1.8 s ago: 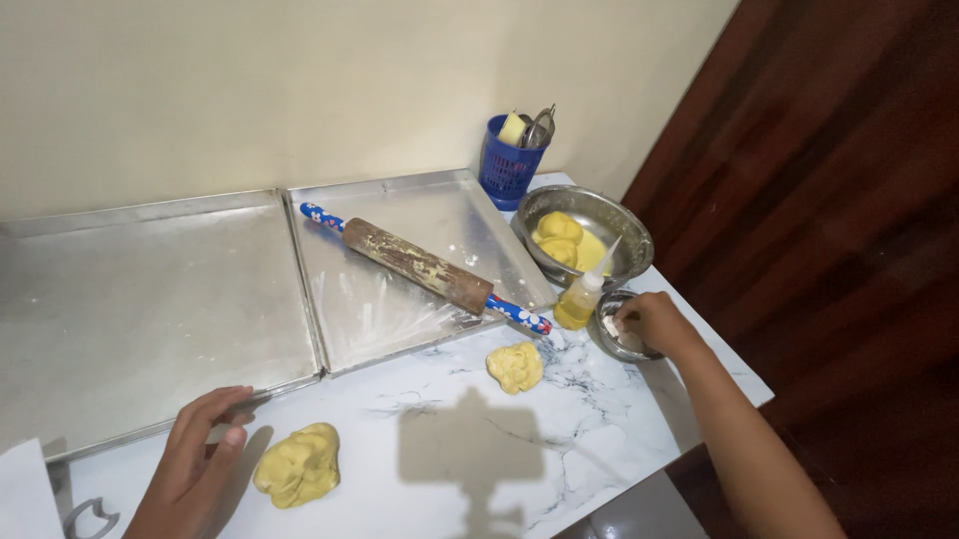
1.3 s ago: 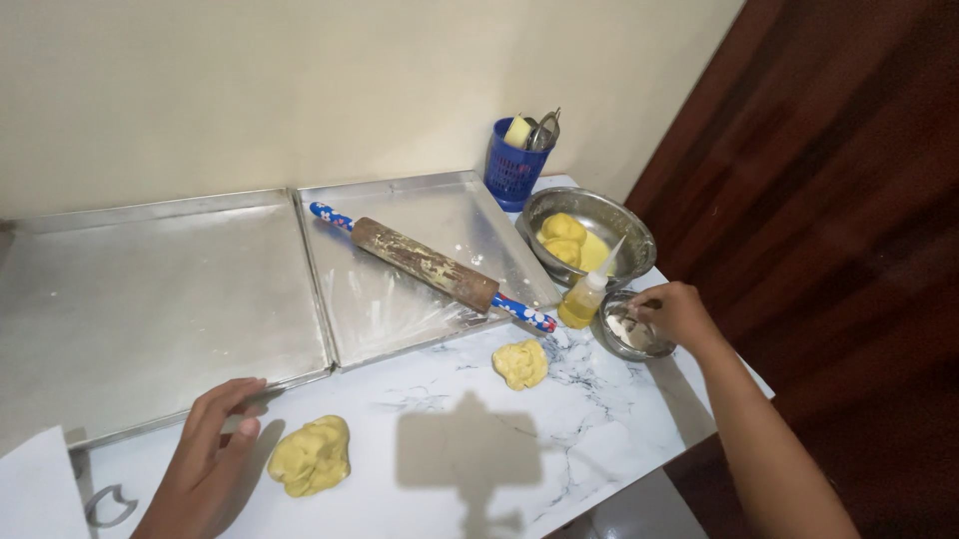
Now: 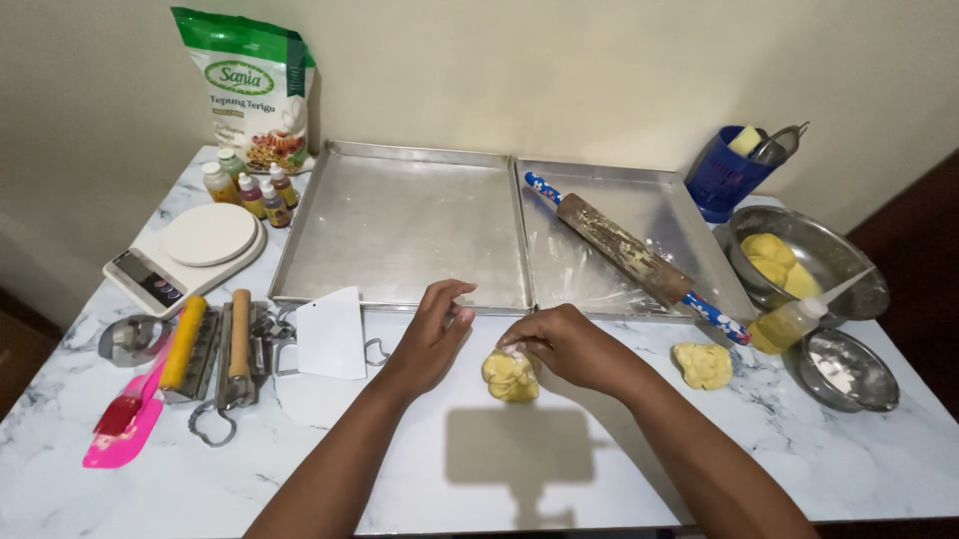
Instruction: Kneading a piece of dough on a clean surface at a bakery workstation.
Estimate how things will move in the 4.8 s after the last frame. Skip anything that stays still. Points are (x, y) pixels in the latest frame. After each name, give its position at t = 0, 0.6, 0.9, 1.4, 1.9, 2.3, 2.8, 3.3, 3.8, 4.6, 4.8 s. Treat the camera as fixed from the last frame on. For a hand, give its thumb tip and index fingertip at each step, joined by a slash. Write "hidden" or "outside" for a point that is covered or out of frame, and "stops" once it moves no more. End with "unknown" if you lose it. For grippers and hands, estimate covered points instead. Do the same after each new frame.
larger yellow dough piece: (511, 376) (506, 379) (531, 373) (569, 374) (547, 356) (576, 377) (582, 389) (562, 386) (550, 378) stops
right hand: (514, 354)/(500, 345) (505, 397)/(494, 372) (525, 385)/(529, 354) (573, 392)/(556, 357) (548, 377)/(529, 324) (588, 399)/(567, 351) (611, 391)/(574, 359) (578, 392)/(552, 367) (567, 376)/(554, 359) (554, 363)/(544, 352) (546, 355)/(543, 351)

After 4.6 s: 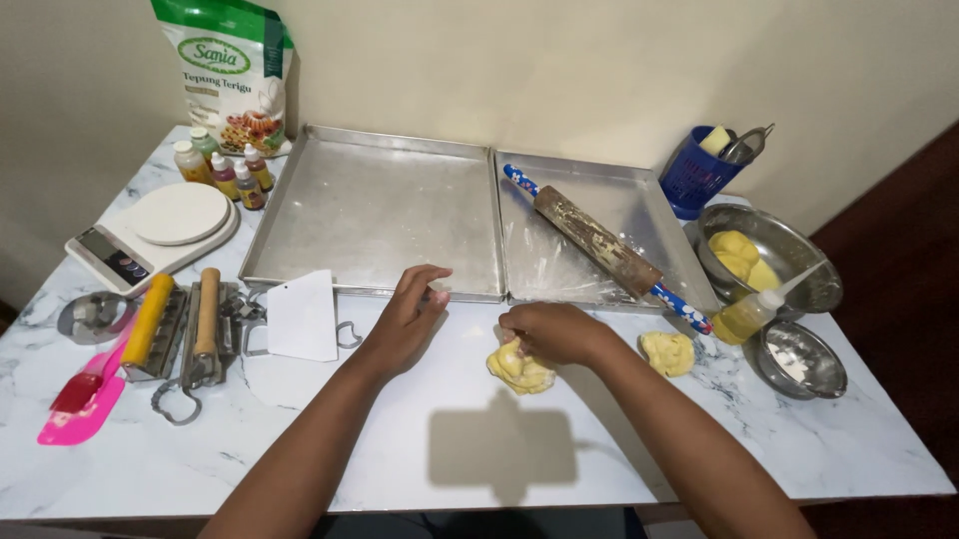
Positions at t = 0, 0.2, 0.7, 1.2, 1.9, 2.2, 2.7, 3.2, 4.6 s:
larger yellow dough piece: (520, 367) (515, 365) (514, 364) (523, 362) (489, 376) (464, 363) (475, 358) (552, 383) (536, 370)
right hand: (524, 349)/(515, 339) (517, 342)/(514, 338) (509, 402)/(506, 336) (537, 401)/(546, 337) (509, 398)/(481, 351) (478, 366)/(455, 344) (483, 362)/(469, 336) (569, 391)/(553, 361) (542, 379)/(529, 348)

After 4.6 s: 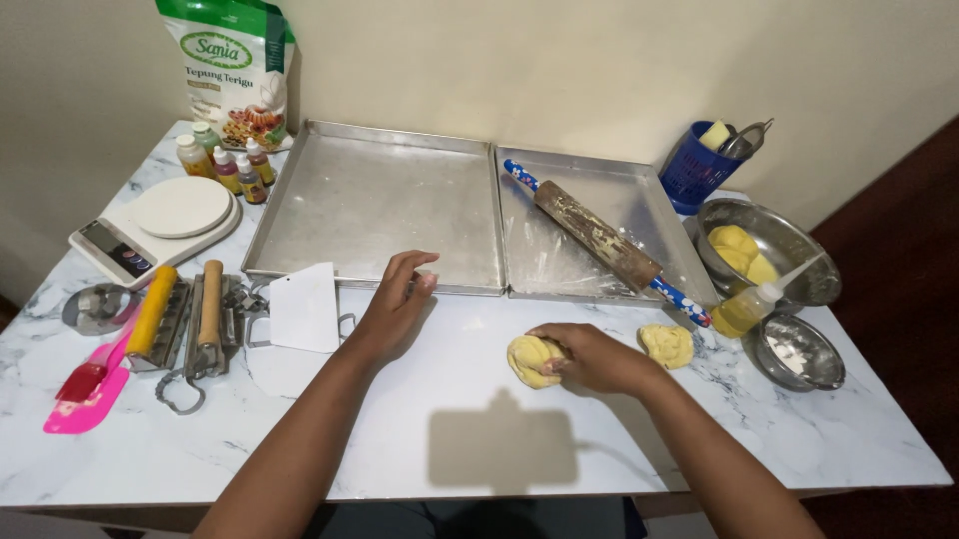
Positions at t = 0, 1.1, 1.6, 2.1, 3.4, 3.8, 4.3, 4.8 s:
larger yellow dough piece: (535, 361) (573, 320) (501, 357) (510, 338) (515, 324) (509, 328) (507, 327) (500, 320)
left hand: (433, 274)/(439, 259) (433, 274)/(438, 258) (434, 274)/(439, 260) (432, 275)/(438, 260) (512, 343)/(518, 294) (507, 340)/(510, 299) (498, 336)/(505, 301) (502, 348)/(501, 289)
right hand: (541, 370)/(528, 339) (568, 335)/(584, 302) (504, 376)/(499, 342) (512, 350)/(518, 316) (512, 347)/(519, 295) (507, 349)/(508, 314) (509, 341)/(505, 317) (503, 346)/(512, 298)

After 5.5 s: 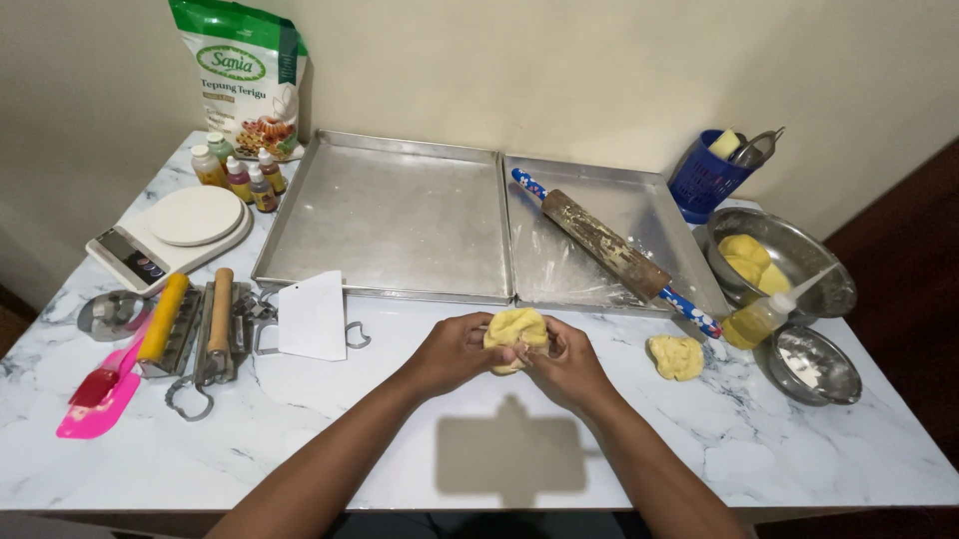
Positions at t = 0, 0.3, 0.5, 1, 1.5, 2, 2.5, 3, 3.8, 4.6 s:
larger yellow dough piece: (515, 335) (512, 336) (504, 344) (499, 347) (498, 349) (508, 338) (509, 339) (496, 335) (520, 338) (521, 350)
left hand: (512, 355)/(509, 328) (516, 355)/(507, 335) (508, 362)/(506, 317) (502, 354)/(502, 329) (497, 346)/(497, 299) (511, 369)/(511, 319) (497, 351)/(507, 329) (504, 349)/(505, 303) (519, 358)/(518, 316) (517, 362)/(518, 335)
right hand: (515, 345)/(513, 326) (516, 349)/(513, 328) (499, 360)/(504, 330) (510, 350)/(504, 339) (505, 370)/(510, 333) (518, 356)/(517, 316) (520, 352)/(519, 314) (503, 369)/(493, 327) (536, 352)/(536, 324) (522, 385)/(526, 335)

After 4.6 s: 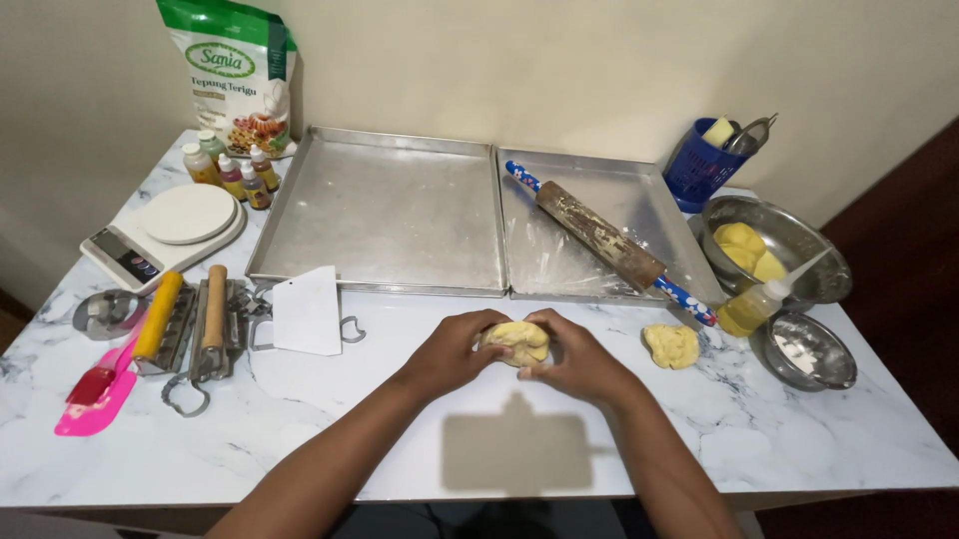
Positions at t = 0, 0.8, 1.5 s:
larger yellow dough piece: (517, 343) (502, 344) (493, 339)
left hand: (513, 354)/(513, 328) (496, 347)/(478, 326) (472, 303)/(464, 284)
right hand: (518, 377)/(522, 328) (526, 344)/(525, 307) (503, 378)/(498, 339)

